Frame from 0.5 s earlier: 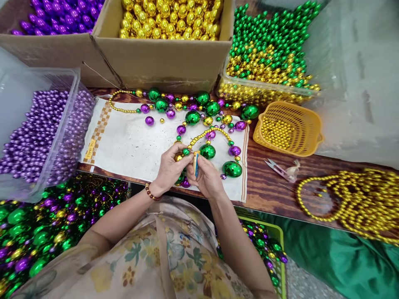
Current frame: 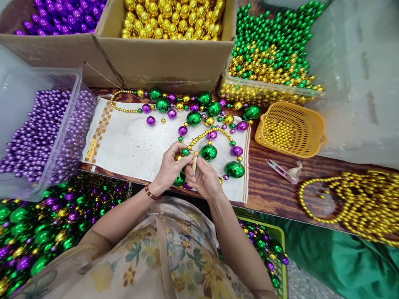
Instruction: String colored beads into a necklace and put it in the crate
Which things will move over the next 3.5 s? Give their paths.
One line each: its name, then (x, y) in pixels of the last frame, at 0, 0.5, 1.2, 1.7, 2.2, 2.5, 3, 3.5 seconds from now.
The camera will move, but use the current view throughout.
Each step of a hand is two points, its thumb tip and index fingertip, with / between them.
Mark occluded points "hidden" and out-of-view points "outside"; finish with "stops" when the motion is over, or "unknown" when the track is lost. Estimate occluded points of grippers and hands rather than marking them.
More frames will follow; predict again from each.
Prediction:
blue and yellow lighter: (195, 163) (196, 160) hidden hidden (217, 153) (265, 163) (267, 162) (265, 155)
left hand: (196, 154)/(188, 153) (189, 151)/(185, 148) (187, 156)/(187, 151) (188, 157)/(189, 151) (181, 150)/(179, 146) (175, 145)/(175, 144) stops
right hand: (195, 155)/(189, 161) (197, 155)/(190, 160) (201, 144)/(195, 158) (200, 144)/(195, 156) (214, 151)/(212, 155) (261, 155)/(255, 160) (263, 153)/(257, 159) (257, 151)/(260, 162)

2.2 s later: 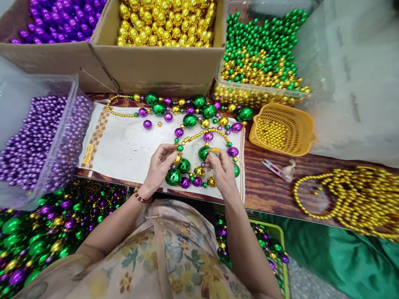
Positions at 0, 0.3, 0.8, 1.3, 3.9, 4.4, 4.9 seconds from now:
green, purple and gold bead necklace: (202, 158) (205, 159) (204, 159) (204, 159) hidden hidden outside
blue and yellow lighter: (212, 154) (258, 163) (260, 161) (258, 155) (244, 147) stops
left hand: (177, 152)/(175, 149) (171, 148)/(171, 146) (171, 149)/(170, 148) (172, 149)/(172, 149) (265, 261)/(266, 220) (284, 223)/(270, 205) (268, 259)/(260, 235)
right hand: (210, 153)/(207, 157) (254, 155)/(249, 160) (255, 153)/(251, 159) (250, 151)/(254, 161) unknown

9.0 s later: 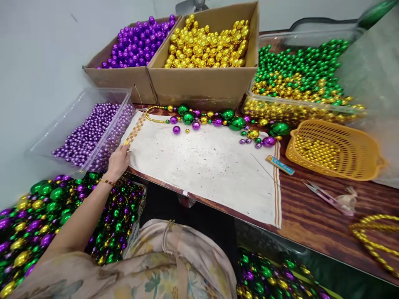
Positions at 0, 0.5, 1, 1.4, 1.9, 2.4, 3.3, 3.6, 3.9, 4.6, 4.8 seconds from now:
long gold bead strand: (377, 241) (387, 239) outside outside outside outside outside outside outside outside outside
left hand: (132, 147)/(132, 148) (193, 138)/(198, 141) (193, 141)/(194, 140) (232, 175)/(228, 176) (271, 193)/(266, 193) (280, 206)/(275, 205) (291, 218)/(284, 215) (290, 204)/(282, 203) (280, 203)/(278, 201) (282, 198)/(274, 200) (284, 195)/(273, 198)

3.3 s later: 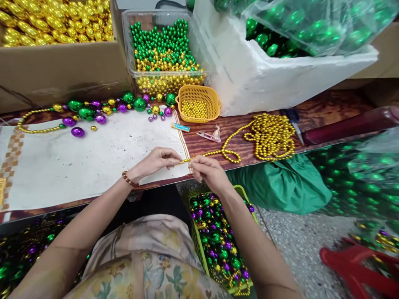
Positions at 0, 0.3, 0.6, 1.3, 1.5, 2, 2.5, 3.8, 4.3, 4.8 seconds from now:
long gold bead strand: (265, 139) (262, 138) (259, 139) (254, 138) (254, 138) (253, 140) (257, 140) (235, 147) (137, 183) (115, 192)
left hand: (181, 164)/(181, 164) (179, 154)/(179, 156) (177, 157)/(177, 156) (174, 153)/(173, 156) (173, 150)/(172, 156) (167, 150)/(165, 156) (154, 142)/(157, 144) (116, 153)/(119, 157) (31, 190)/(39, 193) (13, 216)/(21, 215)
right hand: (189, 164)/(188, 169) (183, 156)/(178, 148) (178, 160)/(170, 150) (174, 151)/(172, 152) (175, 149)/(175, 152) (185, 140)/(185, 144) (162, 157)/(158, 158) unknown

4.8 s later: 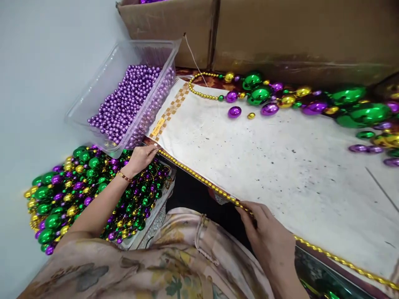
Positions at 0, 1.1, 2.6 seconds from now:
long gold bead strand: (240, 204) (301, 242) (238, 206)
right hand: (241, 207)/(242, 203) (236, 202)/(233, 197) (231, 196)/(233, 200)

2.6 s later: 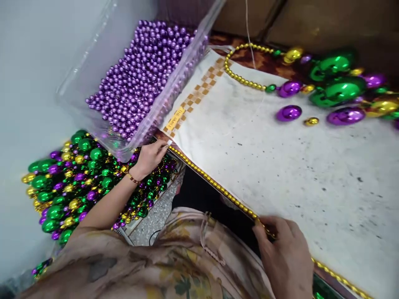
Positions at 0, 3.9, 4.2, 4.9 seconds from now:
short gold bead strand: hidden (210, 99) (296, 154) (296, 154)
left hand: (166, 147)/(167, 147) (203, 96)/(193, 105) outside unknown

